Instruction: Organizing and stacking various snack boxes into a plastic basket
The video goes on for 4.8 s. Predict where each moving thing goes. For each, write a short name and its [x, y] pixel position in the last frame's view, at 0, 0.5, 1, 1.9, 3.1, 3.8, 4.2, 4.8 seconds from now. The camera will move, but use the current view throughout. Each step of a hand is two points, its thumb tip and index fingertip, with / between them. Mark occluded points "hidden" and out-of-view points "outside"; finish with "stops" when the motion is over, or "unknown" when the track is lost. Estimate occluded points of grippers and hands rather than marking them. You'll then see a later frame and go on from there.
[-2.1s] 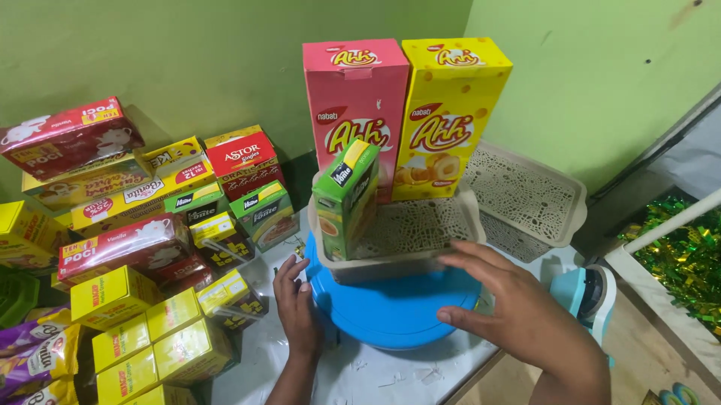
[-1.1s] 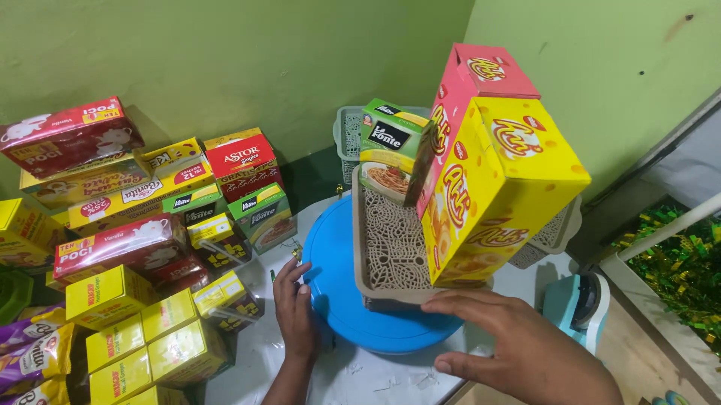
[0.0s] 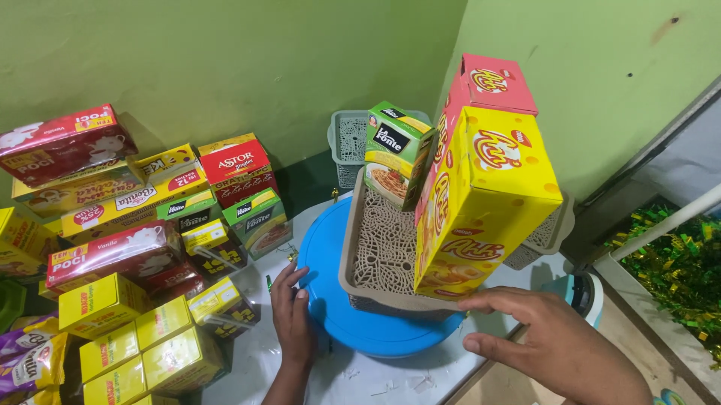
round blue turntable: [381, 283] [381, 283] [386, 284] [389, 302] [387, 303] [385, 289] stops
beige plastic basket with lace-pattern lid: [406, 247] [409, 247] [391, 265] [395, 295] [392, 288] [386, 240] [389, 234] [393, 238]
pink Nabati Ahh box: [471, 107] [465, 106] [521, 148] [497, 210] [347, 208] [320, 153] [341, 123] [364, 114]
yellow Nabati Ahh box: [482, 200] [488, 197] [428, 214] [373, 206] [343, 92] [403, 112] [431, 123] [457, 136]
green La Fonte pasta box: [395, 153] [390, 154] [436, 125] hidden [433, 243] [368, 232] [341, 212] [339, 191]
right hand: [466, 343]/[456, 310] [462, 333]/[460, 309] [442, 375]/[425, 333] [482, 325]/[474, 299] [471, 328]/[467, 296] [446, 340]/[438, 300] [454, 334]/[444, 276] [455, 335]/[445, 280]

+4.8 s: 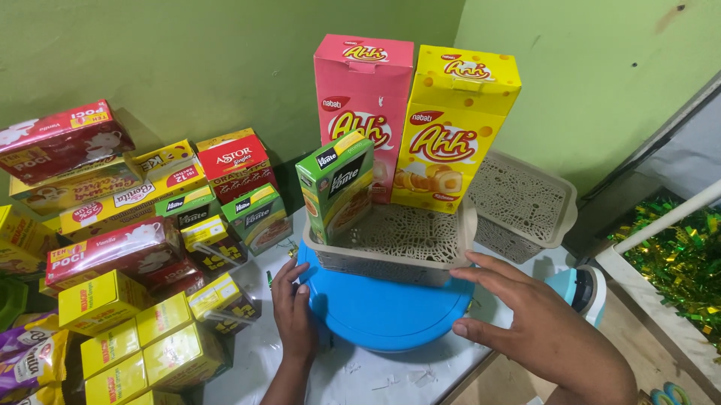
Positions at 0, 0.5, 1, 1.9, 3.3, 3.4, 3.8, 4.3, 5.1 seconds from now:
round blue turntable: [385, 283] [384, 283] [384, 282] [376, 281] [383, 286] [382, 286] [384, 287] [384, 291] [363, 300]
beige plastic basket with lace-pattern lid: [392, 232] [396, 237] [404, 241] [400, 243] [387, 232] [387, 233] [383, 236] [371, 255] [348, 267]
pink Nabati Ahh box: [360, 107] [372, 105] [416, 105] [481, 100] [345, 117] [340, 118] [319, 142] [314, 165] [305, 178]
yellow Nabati Ahh box: [455, 127] [463, 135] [486, 158] [479, 196] [435, 123] [428, 121] [405, 114] [384, 100] [345, 85]
green La Fonte pasta box: [337, 186] [338, 178] [357, 157] [399, 148] [337, 199] [338, 206] [360, 223] [388, 237] [387, 244]
left hand: [301, 288]/[306, 265] [301, 287]/[306, 266] [301, 288]/[307, 267] [302, 288]/[308, 267] [301, 289]/[305, 266] [300, 288]/[305, 266] [301, 289]/[305, 268] [285, 291]/[278, 265] [301, 278]/[231, 198]
right hand: [456, 329]/[445, 274] [444, 335]/[437, 285] [466, 333]/[451, 283] [406, 398]/[384, 332] [419, 340]/[407, 272] [422, 337]/[411, 269] [424, 313]/[421, 253] [433, 295]/[434, 229] [410, 298]/[428, 217]

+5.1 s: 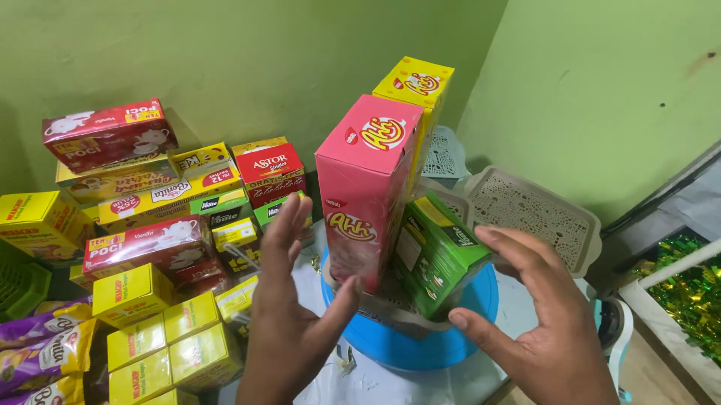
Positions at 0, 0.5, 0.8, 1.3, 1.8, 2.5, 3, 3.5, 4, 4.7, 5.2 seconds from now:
beige plastic basket with lace-pattern lid: [397, 276] [401, 276] [401, 277] [413, 282] [425, 288] [422, 285] [411, 279] [401, 266] [416, 244] [430, 255] [434, 252]
pink Nabati Ahh box: [366, 186] [369, 184] [370, 182] [385, 199] [401, 207] [386, 200] [371, 189] [359, 177] [378, 142] [451, 124] [490, 126]
yellow Nabati Ahh box: [417, 101] [420, 100] [419, 99] [405, 93] [398, 97] [403, 92] [412, 94] [429, 108] [463, 136] [519, 171] [534, 197]
green La Fonte pasta box: [437, 256] [436, 253] [434, 250] [451, 252] [464, 253] [461, 251] [448, 248] [428, 251] [385, 223] [394, 176] [418, 163]
left hand: [354, 283]/[295, 199] [384, 279]/[310, 194] [377, 276]/[314, 195] [401, 291]/[336, 204] [406, 297]/[347, 208] [407, 297]/[348, 209] [401, 290]/[313, 207] [371, 273]/[292, 212] [371, 276]/[296, 211] [407, 292]/[400, 246] [418, 317]/[413, 267]
right hand: [459, 311]/[480, 233] [453, 287]/[460, 239] [442, 278]/[452, 227] [459, 260]/[464, 236] [468, 251]/[479, 221] [472, 262]/[485, 225] [470, 308]/[494, 216] [446, 326]/[449, 238] [449, 327]/[449, 274] [465, 326]/[459, 270] [447, 359]/[430, 297]

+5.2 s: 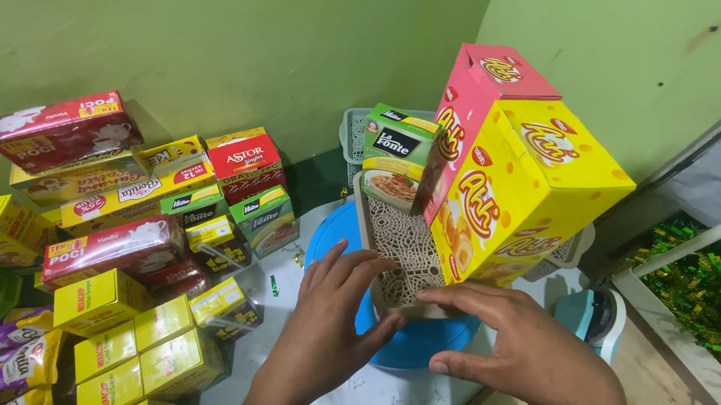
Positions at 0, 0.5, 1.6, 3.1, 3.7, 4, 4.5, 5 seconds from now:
round blue turntable: [394, 299] [394, 300] [396, 307] [399, 322] stops
beige plastic basket with lace-pattern lid: [417, 250] [416, 251] [404, 250] [409, 265] [415, 275] [417, 276] stops
pink Nabati Ahh box: [473, 113] [466, 111] [373, 123] [374, 129] [430, 126] [440, 126] [481, 123] [489, 123]
yellow Nabati Ahh box: [520, 191] [520, 183] [468, 133] [474, 149] [512, 184] [518, 189] [529, 218] [527, 224]
green La Fonte pasta box: [397, 155] [390, 159] [357, 216] [350, 227] [367, 190] [371, 186] [394, 175] [399, 175]
left hand: [399, 320]/[394, 267] [399, 322]/[391, 270] [313, 267]/[314, 248] [306, 252]/[290, 190] [321, 242]/[291, 190] [327, 243]/[300, 192] [345, 249]/[324, 200] [372, 267]/[378, 250]
right hand: [430, 365]/[413, 298] [447, 338]/[438, 287] [509, 285]/[485, 279] [476, 243]/[485, 215] [529, 259]/[520, 263] [542, 276]/[532, 286] [545, 276]/[532, 270] [538, 280]/[515, 259]

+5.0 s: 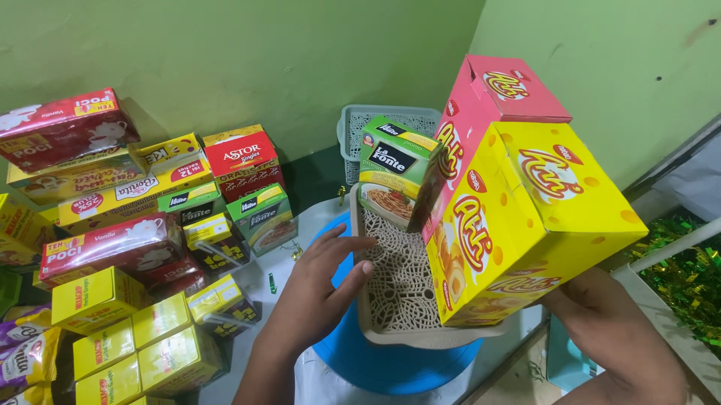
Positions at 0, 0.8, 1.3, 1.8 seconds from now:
beige plastic basket with lace-pattern lid: [419, 272] [408, 267] [401, 265] [396, 265]
pink Nabati Ahh box: [484, 118] [407, 121] [382, 123] [373, 126]
yellow Nabati Ahh box: [524, 219] [502, 169] [482, 155] [476, 154]
green La Fonte pasta box: [394, 171] [355, 192] [349, 207] [346, 214]
left hand: [368, 263]/[375, 246] [366, 270]/[366, 255] [339, 256]/[327, 272] [335, 258]/[312, 268]
right hand: [534, 274]/[511, 254] [529, 272]/[516, 256] [512, 272]/[494, 261] [504, 272]/[486, 263]

